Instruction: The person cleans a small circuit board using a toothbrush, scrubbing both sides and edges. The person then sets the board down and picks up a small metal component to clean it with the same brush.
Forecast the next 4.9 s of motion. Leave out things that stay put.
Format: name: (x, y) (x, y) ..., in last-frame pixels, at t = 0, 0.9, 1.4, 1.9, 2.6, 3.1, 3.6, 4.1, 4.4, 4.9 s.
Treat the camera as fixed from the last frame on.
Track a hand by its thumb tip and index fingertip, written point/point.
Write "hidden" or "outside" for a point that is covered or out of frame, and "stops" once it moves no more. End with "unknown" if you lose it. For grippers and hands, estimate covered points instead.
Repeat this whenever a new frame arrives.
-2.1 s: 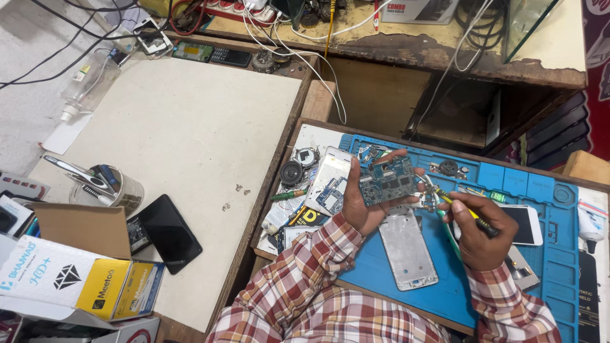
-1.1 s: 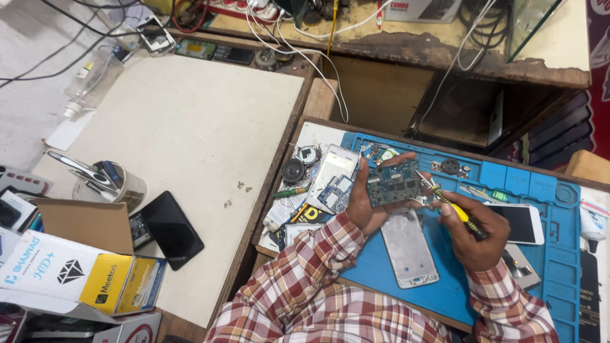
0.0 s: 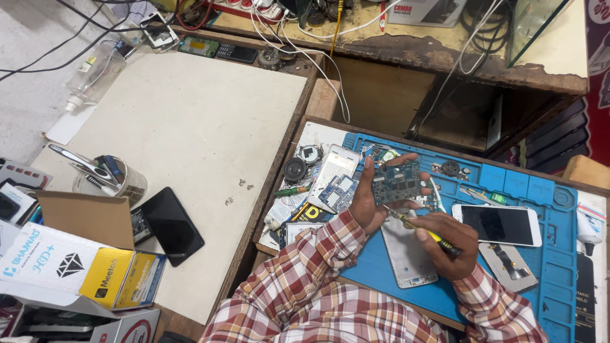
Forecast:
yellow and black screwdriver: (425, 232) (432, 222) (428, 227) (421, 230) (420, 229) (418, 232) (415, 232) (415, 230) stops
right hand: (422, 233)/(415, 222) (426, 224)/(422, 206) (423, 229)/(418, 211) (418, 233)/(410, 217) (415, 234)/(411, 215) (413, 238)/(408, 218) stops

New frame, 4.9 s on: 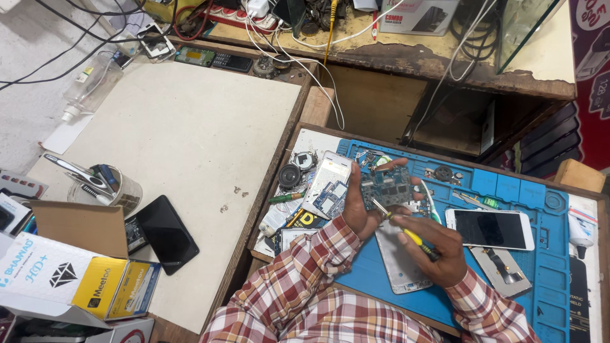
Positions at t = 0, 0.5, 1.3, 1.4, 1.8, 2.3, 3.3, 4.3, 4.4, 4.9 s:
small blue circuit board: (387, 188) (384, 186) (379, 181) (381, 181) (376, 180) (376, 178) (378, 180) (380, 181) (381, 183) (384, 189)
yellow and black screwdriver: (407, 232) (408, 230) (438, 220) (425, 223) (431, 221) (429, 219) (425, 228) (424, 226) (424, 226) (413, 241)
left hand: (348, 164)/(404, 159) (345, 163)/(401, 156) (352, 161)/(394, 152) (354, 161)/(395, 152) (348, 161)/(390, 151) (347, 161)/(388, 151) (350, 161)/(391, 151) (351, 162)/(395, 153) (349, 161)/(397, 154) (349, 165)/(400, 163)
right hand: (404, 239)/(398, 221) (406, 239)/(400, 221) (433, 219)/(427, 207) (423, 225)/(415, 211) (427, 222)/(420, 207) (430, 217)/(425, 204) (417, 226)/(414, 213) (416, 228)/(414, 216) (416, 226)/(416, 212) (404, 242)/(403, 224)

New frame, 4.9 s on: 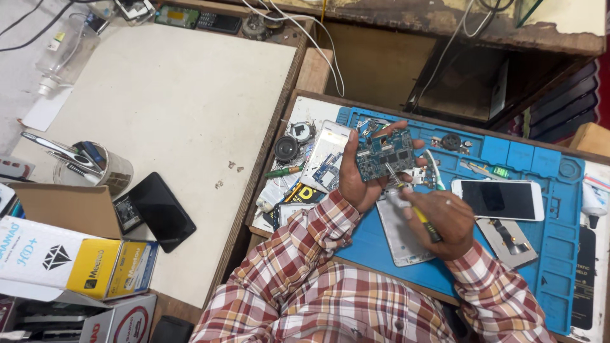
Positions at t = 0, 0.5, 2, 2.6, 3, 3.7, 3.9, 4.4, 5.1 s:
small blue circuit board: (385, 154) (392, 154) (380, 146) (376, 144) (383, 147) (383, 149) (382, 148) (381, 148) (387, 152)
yellow and black screwdriver: (416, 208) (423, 199) (436, 184) (424, 197) (436, 189) (438, 189) (444, 183) stops
left hand: (347, 129)/(403, 124) (357, 132)/(410, 120) (328, 128)/(396, 113) (328, 126)/(390, 112) (336, 125)/(398, 114) (340, 129)/(401, 118) (337, 129)/(398, 117) (334, 128)/(396, 115) (347, 130)/(405, 121)
right hand: (406, 209)/(406, 191) (416, 203)/(415, 182) (428, 188)/(429, 166) (417, 197)/(412, 181) (430, 188)/(424, 175) (432, 188)/(424, 176) (442, 184)/(436, 169) (446, 184)/(438, 171) (440, 186)/(432, 172)

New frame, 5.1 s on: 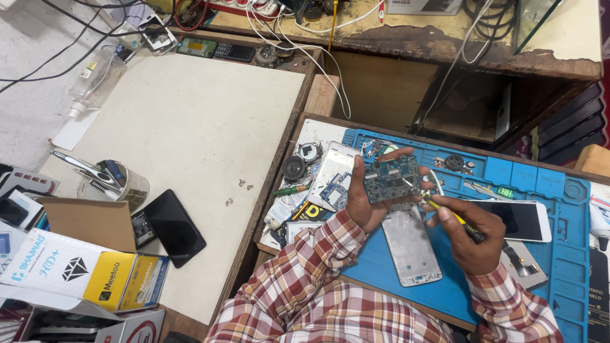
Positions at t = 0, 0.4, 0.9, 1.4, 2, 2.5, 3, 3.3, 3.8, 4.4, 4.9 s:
small blue circuit board: (392, 178) (393, 179) (393, 180) (391, 178) (389, 178) (389, 175) (393, 175) (408, 182) (416, 188) (401, 181) (402, 191)
yellow and black screwdriver: (446, 212) (447, 210) (444, 211) (452, 210) (437, 217) (443, 220) (430, 232) (425, 241) (428, 228) (436, 237) (425, 239)
left hand: (353, 156)/(409, 149) (353, 157)/(411, 151) (350, 159)/(410, 150) (347, 158)/(408, 151) (349, 155)/(406, 147) (348, 155)/(402, 145) (352, 153)/(404, 142) (367, 161)/(417, 149) (388, 188)/(423, 155) (368, 162)/(416, 153) (369, 160)/(419, 158)
right hand: (444, 212)/(437, 199) (444, 210)/(437, 196) (442, 212)/(436, 198) (451, 208)/(443, 195) (433, 219)/(427, 205) (437, 219)/(433, 202) (427, 231)/(426, 217) (425, 241)/(418, 229) (426, 234)/(427, 209) (439, 235)/(427, 227) (424, 241)/(414, 229)

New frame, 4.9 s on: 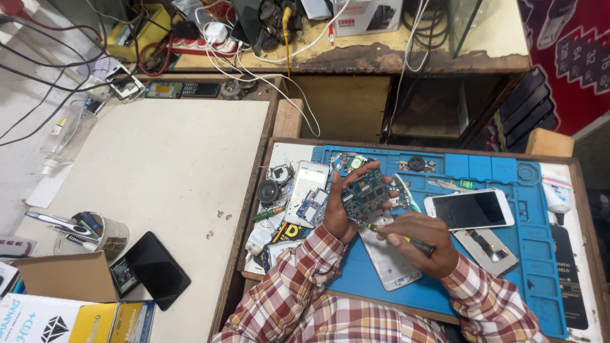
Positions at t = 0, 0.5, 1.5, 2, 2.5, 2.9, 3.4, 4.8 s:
small blue circuit board: (366, 195) (362, 193) (356, 189) (358, 190) (344, 182) (349, 184) (362, 189) (355, 185)
yellow and black screwdriver: (398, 237) (406, 228) (408, 225) (412, 220) (401, 240) (375, 246) stops
green and white toothbrush: (415, 205) (415, 205) (415, 205) (415, 205) (415, 205) (415, 205) (417, 204) (382, 218)
left hand: (330, 172)/(377, 163) (324, 171)/(379, 162) (313, 168)/(372, 156) (315, 170)/(373, 160) (300, 174)/(349, 151) (302, 176)/(353, 150) (332, 185)/(366, 157) (327, 196)/(356, 154)
right hand: (393, 240)/(382, 230) (397, 228)/(388, 216) (405, 224)/(394, 220) (405, 221)/(396, 212) (391, 247)/(392, 231) (419, 224)/(433, 212) (425, 219)/(431, 210) (400, 236)/(393, 218)

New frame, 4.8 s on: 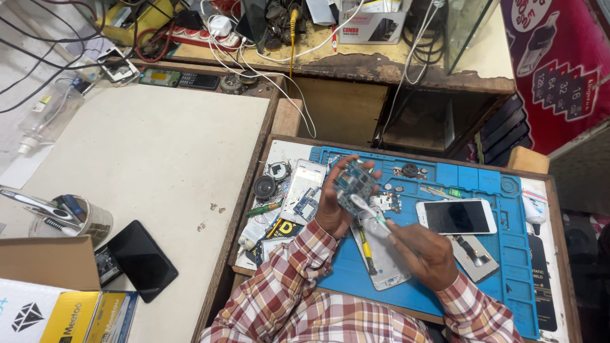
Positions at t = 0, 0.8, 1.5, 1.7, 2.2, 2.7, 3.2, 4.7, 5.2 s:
small blue circuit board: (356, 187) (373, 207) (363, 191) (365, 192) (368, 199) (375, 202) (379, 212) (367, 198) (357, 188)
green and white toothbrush: (381, 220) (398, 214) (393, 216) (401, 207) (409, 210) (414, 212) (405, 220) stops
left hand: (330, 195)/(358, 157) (360, 222)/(378, 164) (361, 216)/(354, 155) (356, 219)/(361, 158) (355, 229)/(369, 162) (340, 200)/(382, 170) (354, 209)/(388, 175) (339, 201)/(367, 165) (333, 195)/(357, 157)
right hand: (395, 240)/(389, 222) (406, 228)/(405, 209) (403, 232)/(401, 213) (408, 228)/(408, 207) (408, 228)/(410, 207) (410, 226)/(411, 207) (404, 236)/(405, 215) (400, 240)/(398, 218) (402, 235)/(402, 214)

